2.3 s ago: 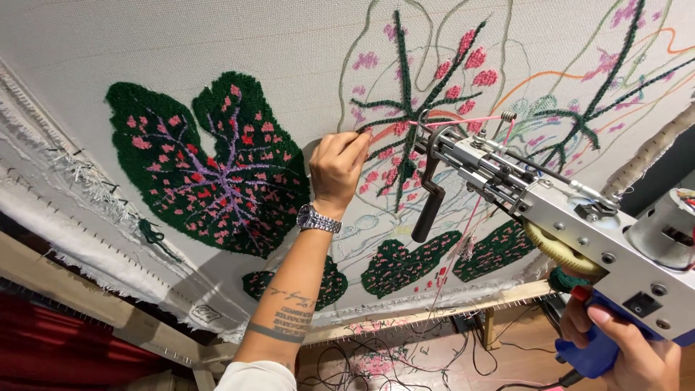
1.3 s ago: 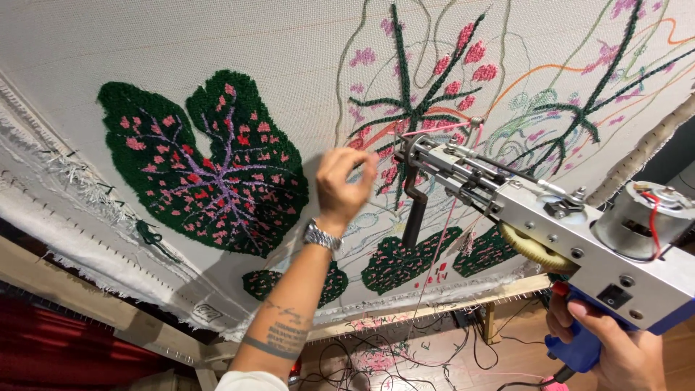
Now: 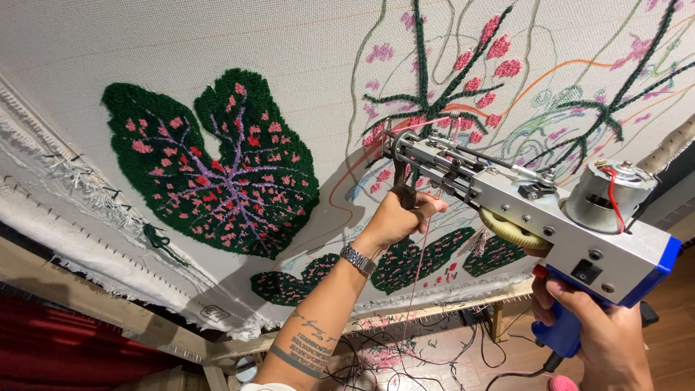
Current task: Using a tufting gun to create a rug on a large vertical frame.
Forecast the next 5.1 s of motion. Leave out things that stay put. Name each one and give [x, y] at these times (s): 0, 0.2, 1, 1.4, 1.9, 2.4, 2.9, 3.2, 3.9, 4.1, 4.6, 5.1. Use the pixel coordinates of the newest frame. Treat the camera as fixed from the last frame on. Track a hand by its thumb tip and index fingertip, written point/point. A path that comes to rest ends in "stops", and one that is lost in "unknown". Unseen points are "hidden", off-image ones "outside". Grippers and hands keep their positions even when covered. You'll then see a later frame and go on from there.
silver and blue tufting gun: [532, 217] [529, 215] [502, 207] [499, 204] [512, 205] [555, 225] [591, 231] [598, 235] [577, 229] [576, 226] [553, 209] [540, 206]
left hand: [439, 205]/[445, 208] [441, 199]/[444, 201] [429, 182]/[425, 181] [427, 176]/[429, 173] [432, 178]/[433, 175] [453, 197]/[464, 195] [469, 207]/[480, 202] [477, 201]/[486, 205] [452, 218]/[469, 213] [460, 211]/[471, 210] [453, 202]/[457, 202] [454, 192]/[454, 194]
right hand: [554, 286]/[545, 271] [548, 283]/[545, 270] [515, 269]/[511, 250] [510, 264]/[508, 246] [522, 271]/[514, 250] [583, 303]/[570, 277] [624, 316]/[610, 297] [633, 322]/[613, 302] [597, 305]/[574, 281] [598, 300]/[575, 278] [574, 281]/[560, 263] [555, 275]/[545, 254]

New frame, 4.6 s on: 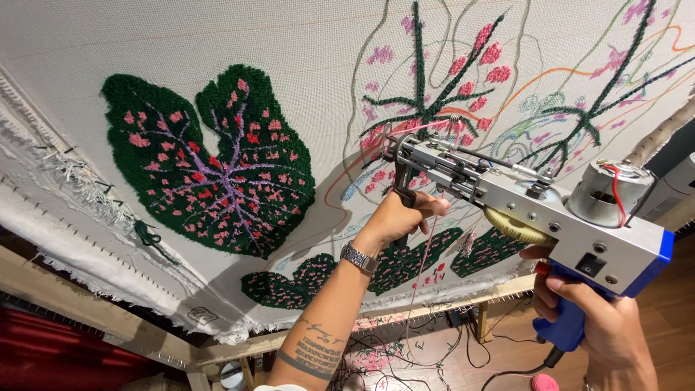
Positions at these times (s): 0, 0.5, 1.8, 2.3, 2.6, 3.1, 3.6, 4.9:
silver and blue tufting gun: [535, 214] [523, 210] [511, 218] [555, 227] [579, 232] [572, 236] [554, 237] [541, 221]
left hand: [440, 207]/[444, 207] [441, 197]/[441, 199] [431, 193]/[429, 194] [456, 204]/[461, 209] [442, 194]/[449, 186] [380, 145]/[388, 144] [395, 185]/[398, 190] [444, 216]/[449, 199]
right hand: [556, 282]/[542, 265] [539, 277]/[529, 256] [525, 288]/[519, 269] [583, 315]/[571, 289] [605, 321]/[595, 301] [602, 323]/[591, 301] [591, 323]/[583, 299] [573, 300]/[557, 263]

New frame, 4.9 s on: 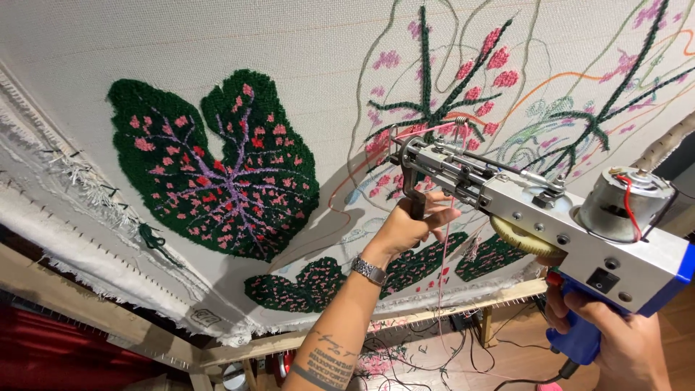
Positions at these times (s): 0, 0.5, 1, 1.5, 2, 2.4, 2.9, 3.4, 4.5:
silver and blue tufting gun: [543, 220] [544, 221] [544, 219] [494, 209] [500, 214] [515, 215] [561, 225] [569, 228] [557, 217]
left hand: [446, 215]/[451, 198] [451, 210]/[454, 213] [451, 213]/[452, 215] [430, 191]/[428, 188] [431, 189]/[427, 183] [439, 192]/[431, 175] [466, 203]/[472, 201] [471, 204]/[473, 202] [459, 212]/[465, 213]
right hand: [574, 300]/[559, 263] [575, 302]/[558, 264] [572, 298]/[550, 258] [506, 279]/[507, 255] [506, 278]/[503, 256] [530, 284]/[525, 257] [594, 311]/[582, 286] [606, 313]/[593, 272] [589, 299]/[567, 272]

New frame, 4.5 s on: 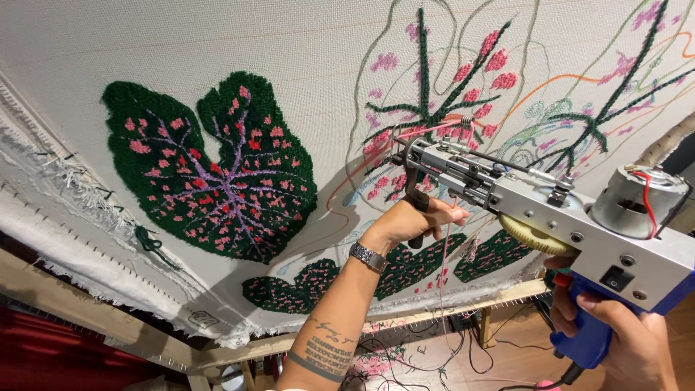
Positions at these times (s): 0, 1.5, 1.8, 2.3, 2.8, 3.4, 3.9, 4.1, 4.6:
silver and blue tufting gun: [554, 219] [517, 205] [521, 201] [546, 219] [585, 227] [571, 235] [550, 236] [551, 234] [560, 223]
left hand: [457, 215]/[464, 216] [442, 185]/[433, 190] [445, 181]/[448, 180] [462, 204]/[463, 202] [377, 140]/[397, 142] [402, 187]/[416, 178] [458, 223]/[456, 220] [455, 221]/[458, 216] [462, 208]/[471, 209]
right hand: [586, 301]/[565, 275] [539, 274]/[532, 245] [541, 273]/[535, 244] [581, 302]/[566, 277] [630, 322]/[613, 285] [617, 325]/[595, 293] [572, 308]/[562, 289] [574, 303]/[562, 288] [584, 298]/[563, 275]

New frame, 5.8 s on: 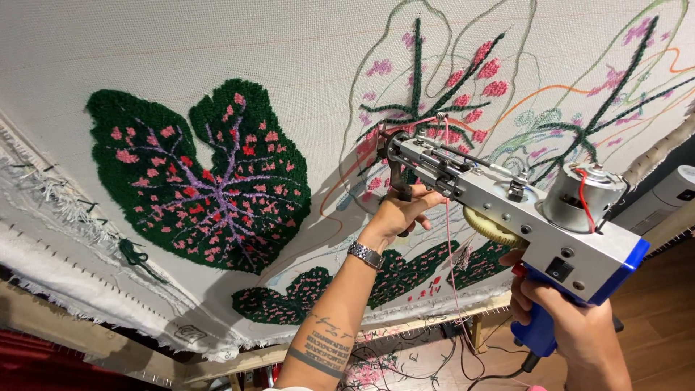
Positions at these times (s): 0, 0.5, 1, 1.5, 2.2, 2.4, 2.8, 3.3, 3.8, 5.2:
silver and blue tufting gun: [515, 214] [514, 214] [507, 211] [522, 219] [598, 235] [601, 236] [592, 238] [582, 243] [580, 243] [548, 233]
left hand: [439, 194]/[444, 200] [438, 192]/[433, 204] [434, 185]/[437, 189] [444, 195]/[450, 188] [416, 178]/[415, 166] [380, 151]/[371, 139] [376, 147]/[373, 141] [384, 152]/[374, 142] [374, 151]/[370, 147] [447, 218]/[433, 229]
right hand: [533, 285]/[520, 265] [531, 283]/[521, 264] [521, 279]/[511, 258] [545, 291]/[534, 270] [636, 329]/[615, 296] [639, 330]/[617, 286] [635, 334]/[617, 298] [623, 332]/[604, 310] [619, 329]/[601, 308] [570, 300]/[550, 277]

